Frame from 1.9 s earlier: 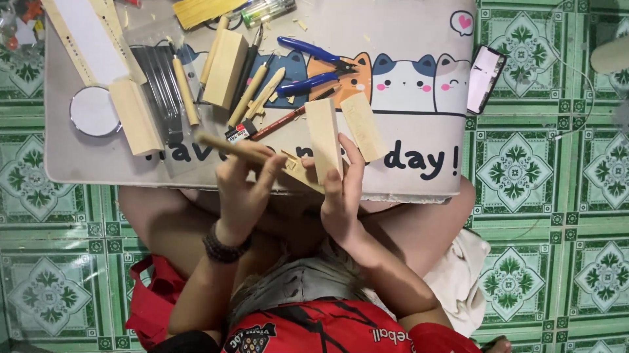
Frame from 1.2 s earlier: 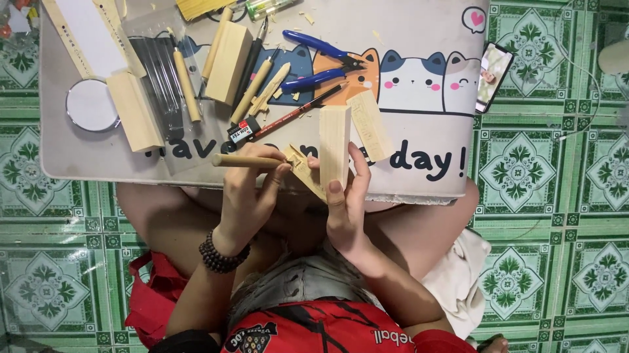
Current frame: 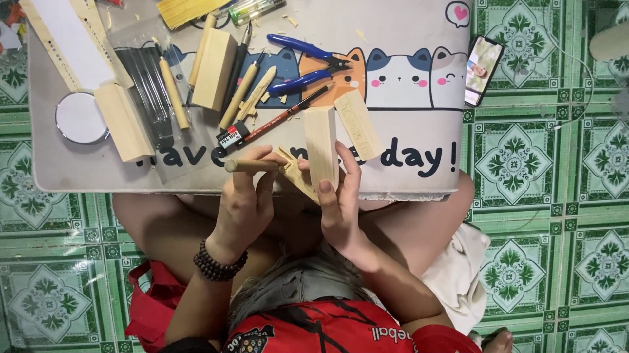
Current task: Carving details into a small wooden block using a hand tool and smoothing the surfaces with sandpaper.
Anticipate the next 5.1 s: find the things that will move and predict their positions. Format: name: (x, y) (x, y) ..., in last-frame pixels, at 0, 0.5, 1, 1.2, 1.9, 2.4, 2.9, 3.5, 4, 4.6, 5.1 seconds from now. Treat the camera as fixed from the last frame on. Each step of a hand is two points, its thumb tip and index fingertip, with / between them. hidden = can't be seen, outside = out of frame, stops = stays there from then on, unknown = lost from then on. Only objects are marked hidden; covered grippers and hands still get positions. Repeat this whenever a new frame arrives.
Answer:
wooden-handled carving chisel: (255, 166) (263, 168) (264, 172) (263, 173) (273, 173) hidden hidden hidden hidden hidden hidden
long rectangular wooden block: (321, 149) (321, 150) (320, 151) (319, 152) (317, 146) (282, 178) (325, 169) (313, 158) (277, 152) (388, 174) (291, 160)
small flat carved wood piece: (298, 176) (297, 176) (297, 176) (296, 176) (301, 189) stops
left hand: (273, 169)/(273, 151) (278, 168)/(281, 167) (277, 168)/(281, 169) (278, 169)/(282, 168) (279, 171)/(284, 166) (277, 179)/(279, 171) (272, 176)/(277, 162) (278, 177)/(288, 151) (273, 174)/(282, 160) (281, 182)/(287, 176) (273, 180)/(285, 160)
right hand: (327, 182)/(340, 141) (326, 183)/(340, 143) (323, 185)/(339, 145) (323, 185)/(339, 144) (324, 184)/(341, 134) (312, 211)/(285, 182) (314, 205)/(285, 180) (331, 207)/(305, 168) (336, 210)/(329, 166) (342, 216)/(319, 183) (327, 202)/(288, 161)

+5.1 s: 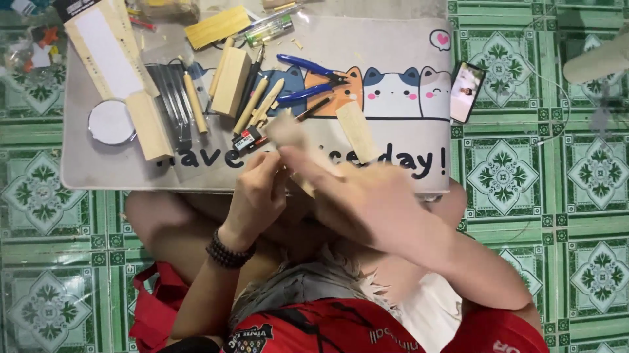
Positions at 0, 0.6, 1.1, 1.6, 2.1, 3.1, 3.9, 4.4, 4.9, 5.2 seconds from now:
wooden-handled carving chisel: hidden (281, 167) (268, 171) (278, 174) (284, 181) (296, 161) hidden hidden hidden hidden
long rectangular wooden block: (300, 152) (362, 134) (345, 141) (330, 127) (326, 128) (357, 174) (339, 179) (343, 191) (363, 183) (322, 166)
small flat carved wood piece: (303, 182) (311, 178) (313, 164) stops
left hand: (280, 181)/(291, 161) (285, 172)/(293, 165) (292, 174)/(286, 169) (295, 178)/(298, 173) (297, 179)/(300, 178) (286, 184)/(302, 166) (291, 172)/(297, 162) (294, 177)/(301, 166) (295, 182)/(304, 168) (299, 174)/(304, 176)
right hand: (330, 193)/(298, 149) (358, 174)/(376, 124) (345, 172)/(356, 133) (336, 154)/(353, 116) (333, 156)/(347, 119) (356, 205)/(339, 175) (370, 196)/(343, 164) (405, 207)/(385, 187) (357, 218)/(333, 172) (376, 231)/(330, 188)

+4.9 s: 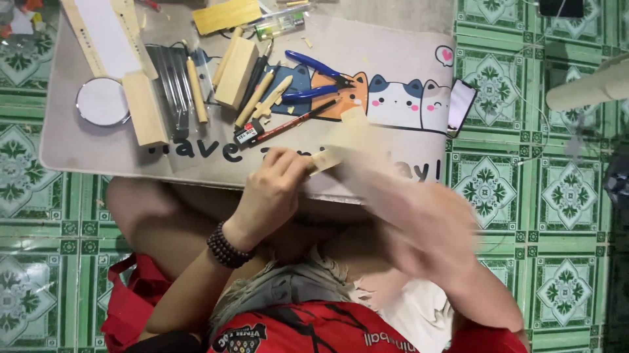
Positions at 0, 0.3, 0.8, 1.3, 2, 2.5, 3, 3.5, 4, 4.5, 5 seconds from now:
wooden-handled carving chisel: hidden hidden (283, 162) (295, 159) (308, 159) (296, 157) (300, 158) (309, 155) (311, 157) (313, 159) (320, 159)
long rectangular wooden block: (374, 176) (327, 158) (385, 137) (339, 107) (335, 107) (329, 112) (327, 113) (328, 112) (369, 163) (400, 168) (477, 178)
left hand: (297, 172)/(309, 159) (302, 164)/(307, 167) (299, 170)/(304, 168) (309, 171)/(307, 166) (313, 165)/(310, 169) (310, 167)/(306, 166) (311, 163)/(308, 166) (313, 165)/(309, 169) (311, 170)/(317, 157) (313, 168)/(314, 166) (317, 167)/(318, 159)
right hand: (363, 211)/(344, 164) (378, 225)/(337, 180) (395, 182)/(404, 131) (347, 133)/(350, 98) (349, 135)/(341, 91) (339, 134)/(328, 101) (338, 137)/(326, 102) (340, 136)/(328, 102) (371, 213)/(375, 173) (378, 193)/(369, 155) (357, 197)/(342, 155)

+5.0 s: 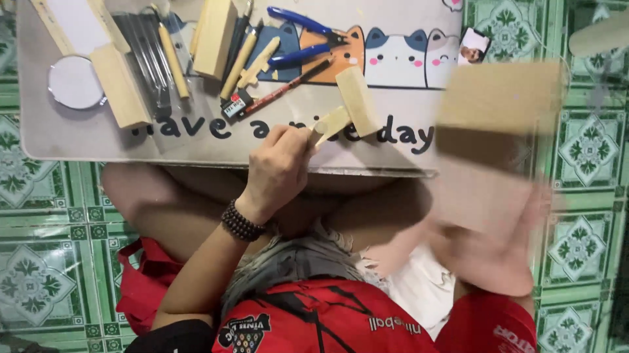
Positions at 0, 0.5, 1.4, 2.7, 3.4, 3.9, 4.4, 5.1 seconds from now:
wooden-handled carving chisel: (316, 135) hidden hidden (273, 102) (274, 87) (307, 95) (310, 93) (327, 116)
long rectangular wooden block: (491, 147) (328, 158) (361, 113) (315, 104) (315, 104) (315, 104) (315, 104) (321, 88)
small flat carved wood piece: (331, 124) (331, 124) (331, 124) (312, 122) (315, 126) (324, 119) (325, 118) hidden
left hand: (312, 145)/(313, 136) (308, 156)/(315, 137) (313, 149)/(312, 133) (315, 138)/(307, 128) (323, 131)/(302, 119) (334, 128)/(305, 123) (338, 127)/(305, 123) (336, 121)/(312, 116)
right hand: (356, 175)/(336, 129) (357, 177)/(356, 144) (427, 125)/(439, 93) (305, 137)/(335, 128) (300, 145)/(332, 104) (299, 137)/(329, 105) (297, 136)/(333, 98) (317, 108)/(302, 80)

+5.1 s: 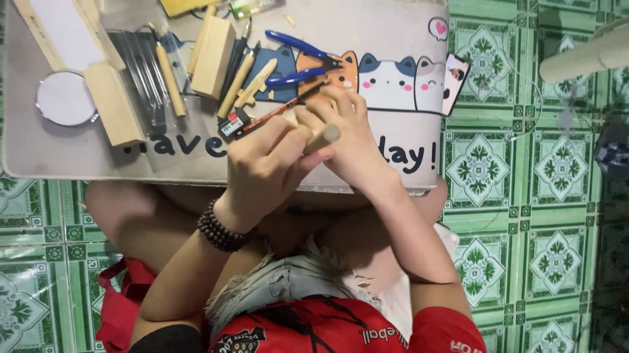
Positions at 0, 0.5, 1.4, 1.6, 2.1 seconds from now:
wooden-handled carving chisel: (320, 141) (314, 139) (306, 132) (308, 129) (310, 124)
long rectangular wooden block: (314, 116) (348, 105) (345, 129) (348, 126) (398, 127)
left hand: (330, 146)/(306, 141) (323, 140)/(301, 147) (314, 139)/(300, 147) stops
right hand: (309, 132)/(296, 107) (381, 133)/(398, 63) (349, 154)/(344, 115) (355, 141)/(367, 97) (358, 139)/(337, 84)

